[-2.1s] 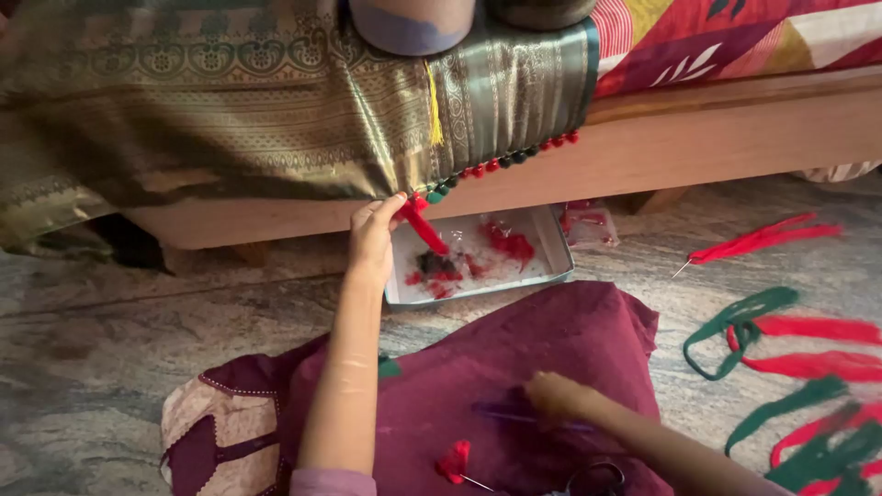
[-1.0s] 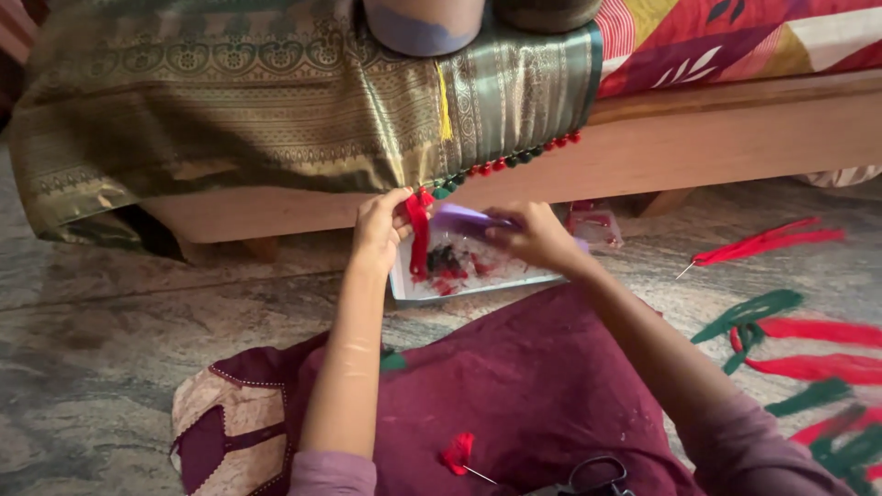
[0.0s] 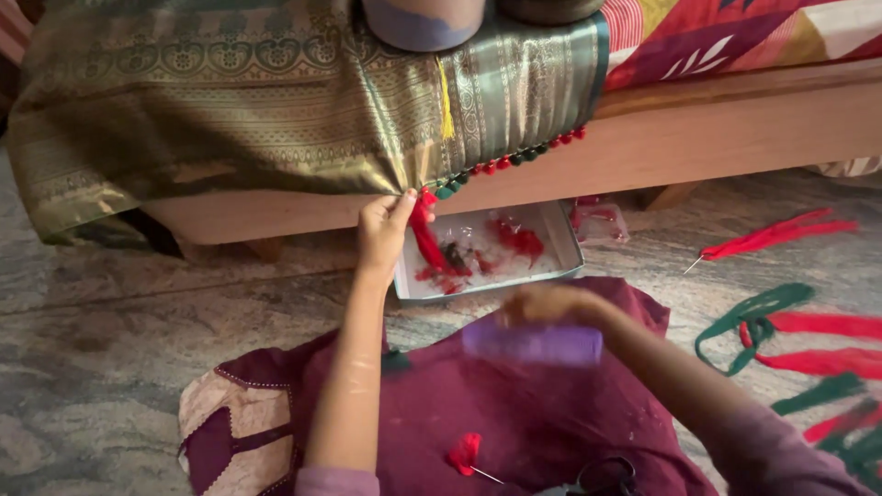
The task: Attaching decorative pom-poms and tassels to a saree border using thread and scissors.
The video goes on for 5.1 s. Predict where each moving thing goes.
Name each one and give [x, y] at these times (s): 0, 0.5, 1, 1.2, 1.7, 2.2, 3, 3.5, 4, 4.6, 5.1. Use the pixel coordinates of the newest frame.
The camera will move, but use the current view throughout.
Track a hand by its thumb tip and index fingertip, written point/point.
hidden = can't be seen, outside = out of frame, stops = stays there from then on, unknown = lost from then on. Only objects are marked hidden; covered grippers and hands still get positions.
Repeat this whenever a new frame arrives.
purple plastic comb: [532, 343] [552, 390] stops
long red thread tassel: [426, 237] [428, 256] [425, 231] [429, 251] [419, 227] [422, 255] [422, 255] [414, 236] [412, 237] [417, 251] [419, 234]
left hand: [411, 193]/[425, 201] [424, 212]/[432, 213] [412, 199]/[417, 207] [415, 204]/[422, 214] [417, 203]/[421, 198] [412, 206]/[419, 201] [410, 208]/[412, 203] [404, 205]/[407, 200] [404, 202]/[407, 198] [407, 202]/[408, 197] [411, 201]/[409, 194]
right hand: [510, 325]/[502, 324] [429, 197]/[423, 210] [422, 215]/[412, 225] [423, 215]/[411, 229] [491, 149]/[480, 138] [462, 121]/[457, 123] [483, 336]/[482, 337] unknown

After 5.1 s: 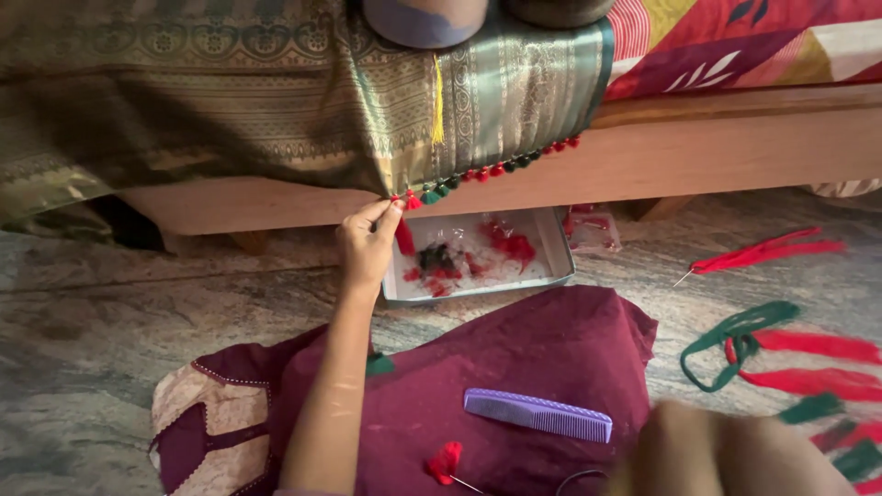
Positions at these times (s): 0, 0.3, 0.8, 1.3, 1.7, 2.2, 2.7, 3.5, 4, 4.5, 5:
long red thread tassel: [405, 237] [404, 248] [404, 228] [412, 235] [415, 235] [418, 234] [418, 251] [420, 242] [421, 236] [419, 226] [412, 196]
thin gold thread strand: hidden [405, 199] [399, 192] [392, 180] [383, 185] [407, 199] [421, 200] [417, 199] stops
left hand: [399, 203]/[397, 196] [398, 201]/[408, 196] [397, 192]/[410, 193] [403, 191]/[410, 193] [400, 195]/[395, 197] [403, 202]/[411, 198] [409, 202]/[418, 201] [411, 203]/[407, 202] [409, 204]/[418, 201] [412, 198]/[419, 197] [413, 199]/[410, 197]
right hand: [554, 389]/[559, 380] [413, 203]/[414, 200] [415, 182]/[405, 182] [376, 169]/[383, 171] [371, 172]/[376, 169] [421, 198]/[410, 193] [431, 202]/[429, 196] [392, 187]/[395, 184] [421, 207]/[419, 199] [407, 164]/[405, 175] [396, 174]/[397, 178]

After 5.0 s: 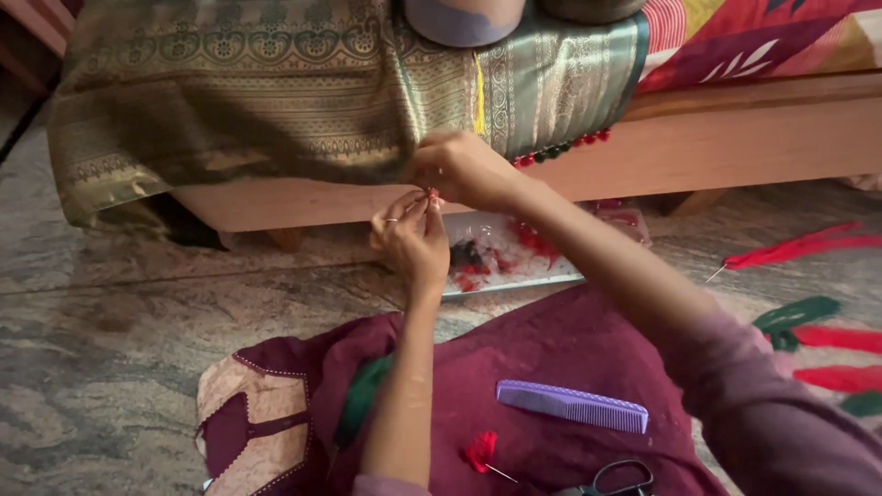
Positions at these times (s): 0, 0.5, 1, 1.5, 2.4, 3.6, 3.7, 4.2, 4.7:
long red thread tassel: [434, 198] [447, 236] [428, 224] [445, 244] [439, 247] [443, 239] stops
thin gold thread strand: [436, 201] [436, 200] [425, 198] [414, 197] [434, 201] [437, 203] [435, 201] stops
left hand: [436, 201]/[433, 199] [432, 203]/[439, 204] [439, 202]/[430, 202] [433, 201]/[434, 206] [441, 204]/[432, 194] [430, 202]/[433, 196] [430, 204]/[431, 196] [427, 199]/[426, 196] [415, 197]/[416, 194]
right hand: [419, 177]/[420, 181] [443, 205]/[441, 193] [448, 207]/[435, 198] [449, 197]/[449, 194] [441, 194]/[435, 197] [441, 209]/[441, 205] [441, 204]/[442, 200] [443, 199]/[437, 193] [448, 205]/[448, 203]

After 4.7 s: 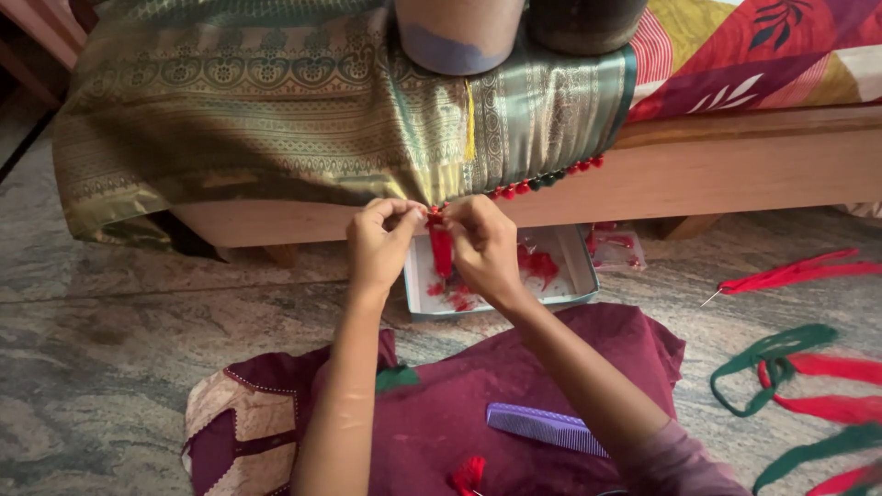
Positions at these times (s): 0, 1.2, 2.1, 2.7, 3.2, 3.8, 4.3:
left hand: [419, 210]/[420, 208] [427, 212]/[405, 193] [430, 222]/[411, 208] [439, 228]/[438, 220] stops
right hand: [451, 220]/[451, 218] [451, 217]/[450, 217] [454, 216]/[451, 217] [455, 222]/[454, 219] [446, 223]/[443, 211] [447, 228]/[444, 215] [458, 231]/[477, 221]

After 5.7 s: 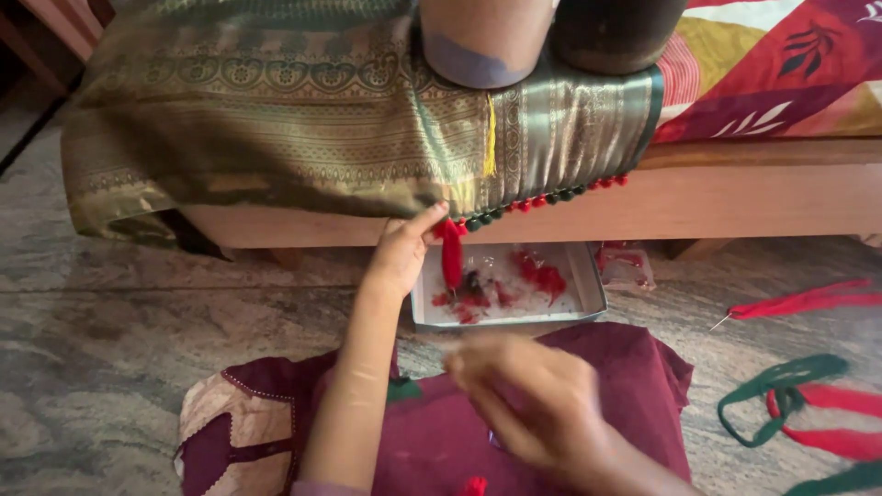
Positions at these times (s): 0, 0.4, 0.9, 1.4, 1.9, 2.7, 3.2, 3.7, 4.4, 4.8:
left hand: [442, 207]/[442, 199] [443, 212]/[448, 223] [449, 218]/[459, 228] [445, 225]/[450, 225] [435, 230]/[439, 224] [446, 224]/[446, 221] [441, 218]/[439, 217] [435, 215]/[437, 212] [439, 229]/[451, 229] [445, 222]/[446, 221]

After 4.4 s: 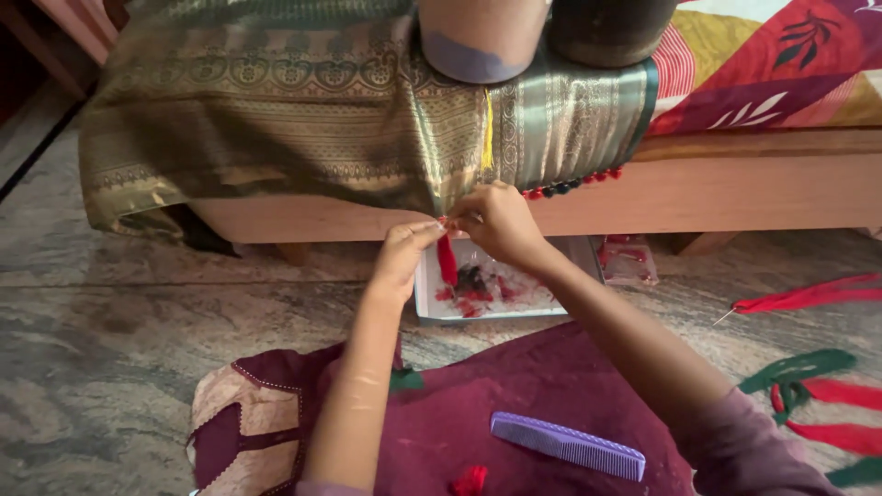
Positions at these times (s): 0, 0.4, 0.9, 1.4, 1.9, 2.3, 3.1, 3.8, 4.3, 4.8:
long red thread tassel: [446, 258] [448, 262] [457, 261] [450, 241] [442, 243] [446, 248] [452, 256] [443, 234] [437, 217] [440, 261]
left hand: [441, 228]/[453, 229] [447, 221]/[447, 220] [443, 227]/[446, 226] [442, 217]/[447, 215] [435, 213]/[438, 215] [439, 216]/[440, 214] [443, 223]/[450, 224] [435, 223]/[432, 221] stops
right hand: [456, 221]/[451, 218] [472, 197]/[469, 208] [402, 211]/[416, 206] [452, 211]/[445, 206] [467, 212]/[461, 208] [412, 197]/[420, 198] [458, 225]/[448, 214] [412, 209]/[411, 207] [446, 202]/[439, 194] [446, 221]/[445, 213]

